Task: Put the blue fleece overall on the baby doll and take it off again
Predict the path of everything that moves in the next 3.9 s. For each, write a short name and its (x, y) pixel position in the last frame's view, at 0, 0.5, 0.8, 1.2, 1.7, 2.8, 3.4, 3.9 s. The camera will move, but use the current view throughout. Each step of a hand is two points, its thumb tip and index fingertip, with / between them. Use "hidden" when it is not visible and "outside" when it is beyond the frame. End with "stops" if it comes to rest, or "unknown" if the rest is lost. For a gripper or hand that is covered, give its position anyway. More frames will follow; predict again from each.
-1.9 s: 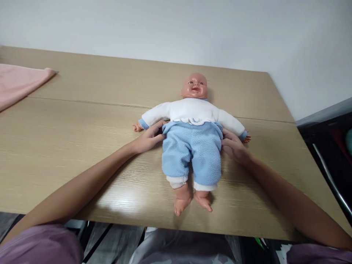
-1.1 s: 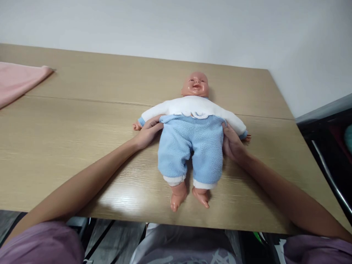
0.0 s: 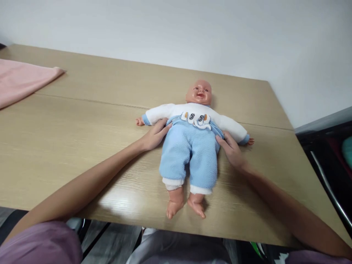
left hand: (175, 124)/(169, 130) (172, 118)/(169, 123) (175, 118)/(172, 123) (176, 126)/(170, 130) (168, 119)/(171, 124) (176, 124)/(172, 129) (177, 126)/(174, 130) (171, 120)/(170, 124)
right hand: (215, 135)/(214, 137) (223, 127)/(217, 127) (225, 126)/(220, 128) (218, 135)/(220, 137) (221, 131)/(213, 132) (225, 129)/(224, 129) (223, 131)/(220, 130) (224, 132)/(226, 135)

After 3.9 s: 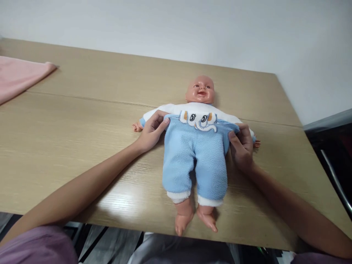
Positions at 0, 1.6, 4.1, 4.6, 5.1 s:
blue fleece overall: (196, 150) (194, 157) (192, 150) (194, 148) (195, 148)
left hand: (170, 119)/(169, 122) (166, 136)/(165, 130) unknown
right hand: (228, 131)/(229, 134) (173, 108)/(163, 106) (180, 102)/(194, 103) (200, 110)/(205, 105) (200, 111)/(203, 108)

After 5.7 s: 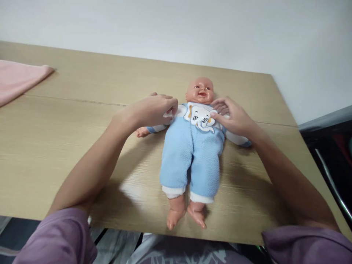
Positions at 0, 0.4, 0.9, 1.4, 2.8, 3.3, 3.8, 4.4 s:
left hand: (172, 119)/(171, 115) (221, 125)/(223, 120) (233, 132)/(229, 127) (235, 122)/(226, 120) (217, 107)/(217, 102) (211, 111)/(216, 105) (216, 110)/(215, 103) (222, 132)/(214, 130)
right hand: (209, 116)/(212, 109) (238, 144)/(241, 133) (232, 122)/(245, 113) (220, 139)/(221, 131) (214, 104)/(215, 116) (222, 139)/(223, 122) (224, 140)/(223, 135) (216, 135)/(220, 134)

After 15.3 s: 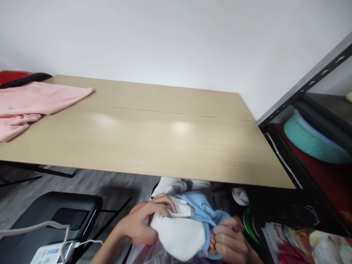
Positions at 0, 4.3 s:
blue fleece overall: (206, 213) (294, 221)
left hand: (160, 242)/(166, 225) (169, 198)/(162, 202)
right hand: (208, 252)/(215, 256) (294, 212)/(294, 211)

